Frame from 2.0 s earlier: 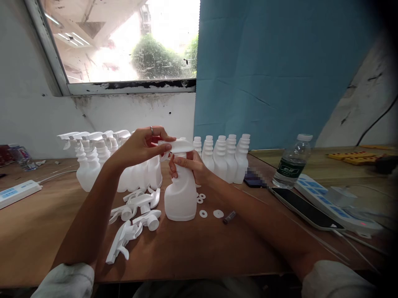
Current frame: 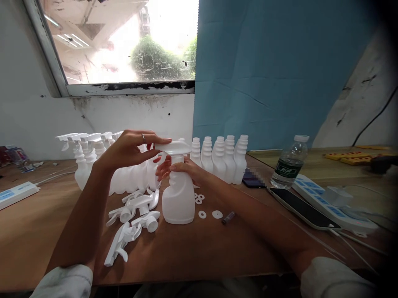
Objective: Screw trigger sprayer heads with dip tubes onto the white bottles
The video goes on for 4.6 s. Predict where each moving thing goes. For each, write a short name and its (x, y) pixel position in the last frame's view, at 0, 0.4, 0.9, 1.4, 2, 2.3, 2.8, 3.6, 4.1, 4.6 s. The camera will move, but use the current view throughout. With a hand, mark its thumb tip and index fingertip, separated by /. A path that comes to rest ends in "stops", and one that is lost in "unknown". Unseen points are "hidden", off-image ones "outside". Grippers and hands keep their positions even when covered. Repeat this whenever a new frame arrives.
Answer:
white spray bottle with trigger head: (178, 193) (163, 175) (165, 172) (164, 174) (164, 170) stops
white trigger sprayer head: (141, 204) (141, 204) (141, 204) (141, 204) (145, 198) (144, 202) (168, 196) (187, 215) stops
small white ring gasket: (202, 214) (202, 214) (202, 214) (202, 214) (202, 214) (202, 213) (200, 205) (183, 208) (184, 209) hidden
left hand: (160, 150)/(170, 141) (150, 140)/(158, 130) (158, 141)/(161, 137) (161, 142)/(163, 133) (149, 202)/(150, 194) (143, 209)/(146, 197) (163, 199)/(168, 184) (181, 220)/(184, 211) (181, 220)/(181, 214) (181, 218)/(181, 215)
right hand: (169, 166)/(161, 164) (196, 132)/(192, 121) (220, 169)/(209, 167) (230, 184)/(215, 179) (214, 216)/(205, 214) (205, 217)/(203, 216) (200, 208)/(202, 209) (192, 212)/(182, 210) (189, 217)/(185, 214) (189, 214)/(185, 217)

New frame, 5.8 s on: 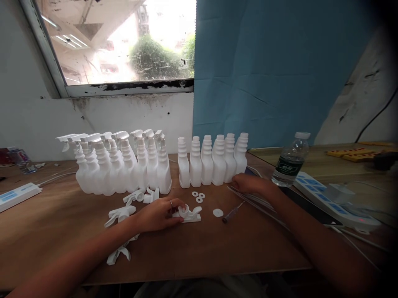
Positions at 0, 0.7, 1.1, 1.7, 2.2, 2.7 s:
thin translucent dip tube: (249, 196) (248, 192) (202, 184) (186, 187) (184, 185) (175, 180)
left hand: (181, 221)/(184, 209) (182, 222)/(186, 206) (183, 223)/(188, 207) (183, 222)/(186, 213) (185, 222)/(183, 218) (184, 217)/(180, 212)
right hand: (240, 190)/(241, 190) (224, 171)/(218, 171) (196, 189)/(194, 194) (181, 205)/(184, 208) (181, 208)/(190, 210) (187, 218)/(187, 202)

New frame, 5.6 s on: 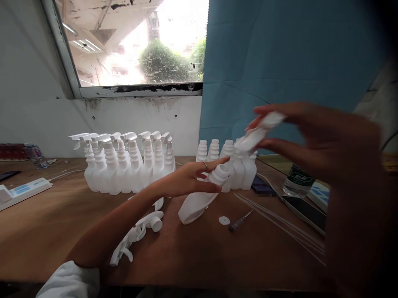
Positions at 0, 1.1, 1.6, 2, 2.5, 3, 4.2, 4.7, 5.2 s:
white plastic bottle: (199, 201) (196, 199) (188, 200) (188, 200) (188, 199) (188, 199) (189, 200) (189, 201) (188, 198)
white trigger sprayer head: (258, 134) (193, 148) (188, 148) (189, 148) (189, 149) (188, 149) (188, 150) (188, 150) (186, 148)
left hand: (221, 190)/(236, 168) (189, 149)/(189, 141) (183, 149)/(181, 147) (182, 149)/(178, 149) (182, 149)/(178, 149) (182, 151)/(178, 149) (179, 136)/(181, 149) (154, 118)/(179, 145) (178, 154)/(184, 143)
right hand: (247, 146)/(242, 120) (191, 162)/(195, 139) (190, 160)/(186, 156) (188, 161)/(188, 152) (187, 161)/(186, 155) (185, 161)/(185, 152) (173, 163)/(179, 165) (175, 166)/(174, 163) (176, 170)/(178, 156)

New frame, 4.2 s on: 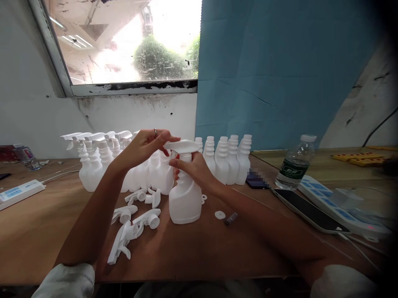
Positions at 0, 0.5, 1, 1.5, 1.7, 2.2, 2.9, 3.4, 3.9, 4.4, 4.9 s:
white plastic bottle: (185, 196) (186, 197) (184, 195) (182, 180) (181, 178) (177, 172) (178, 168) stops
white trigger sprayer head: (183, 147) (184, 147) (181, 145) (180, 140) (179, 139) (175, 138) (175, 135) stops
white trigger sprayer head: (148, 219) (148, 219) (148, 219) (148, 219) (148, 219) (148, 219) (148, 219) (159, 221) (192, 221) (197, 224) (195, 224)
small white ring gasket: (220, 215) (220, 215) (220, 215) (220, 215) (220, 215) (220, 215) (220, 215) (220, 215) (213, 215) (204, 216) (196, 220)
left hand: (174, 134)/(177, 146) (148, 116)/(175, 142) (174, 151)/(179, 140) (174, 150)/(178, 136) (173, 166)/(170, 166) (170, 187)/(169, 186) (168, 194)/(170, 190) (151, 231)/(169, 223) (196, 239)/(202, 217) (198, 233)/(203, 219) (198, 235)/(195, 217)
right hand: (169, 160)/(175, 162) (171, 164)/(170, 160) (173, 168)/(175, 154) (175, 157)/(180, 154) (175, 160)/(179, 150) (170, 177)/(174, 158) (180, 171)/(181, 163) (224, 220)/(224, 219) (215, 213)/(216, 216) (213, 222)/(208, 223) (207, 229)/(197, 226)

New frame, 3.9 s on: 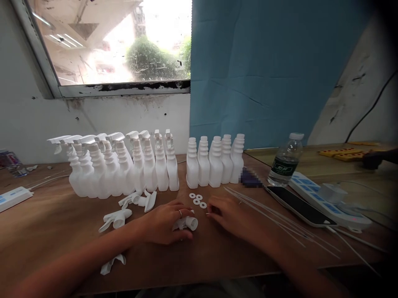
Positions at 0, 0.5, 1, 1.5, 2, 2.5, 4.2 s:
small white ring gasket: (207, 216) (198, 217) (190, 221) (191, 221) (191, 221) (191, 221) hidden
left hand: (191, 240)/(198, 217) (194, 234)/(198, 219) (194, 236)/(190, 218) (194, 235)/(187, 231) (195, 238)/(187, 231) (193, 236)/(190, 232) (190, 236)/(193, 225)
right hand: (210, 212)/(211, 215) (208, 222)/(203, 223) (202, 230)/(192, 226) (200, 232)/(191, 227) (201, 234)/(191, 227) (200, 232)/(191, 227) (259, 194)/(259, 199)

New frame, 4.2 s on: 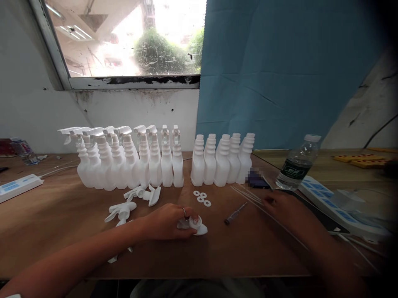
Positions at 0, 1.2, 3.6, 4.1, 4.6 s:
white plastic bottle: (198, 165) (198, 165) (201, 171) (195, 194) (193, 207)
white trigger sprayer head: (195, 225) (195, 224) hidden hidden (328, 144)
thin translucent dip tube: (267, 209) (240, 187) hidden hidden (254, 171)
left hand: (193, 233)/(196, 222) (195, 235)/(199, 224) (210, 164)/(211, 150) (205, 196)/(220, 194) (210, 207)/(223, 204)
right hand: (267, 196)/(266, 202) (203, 209)/(202, 215) unknown

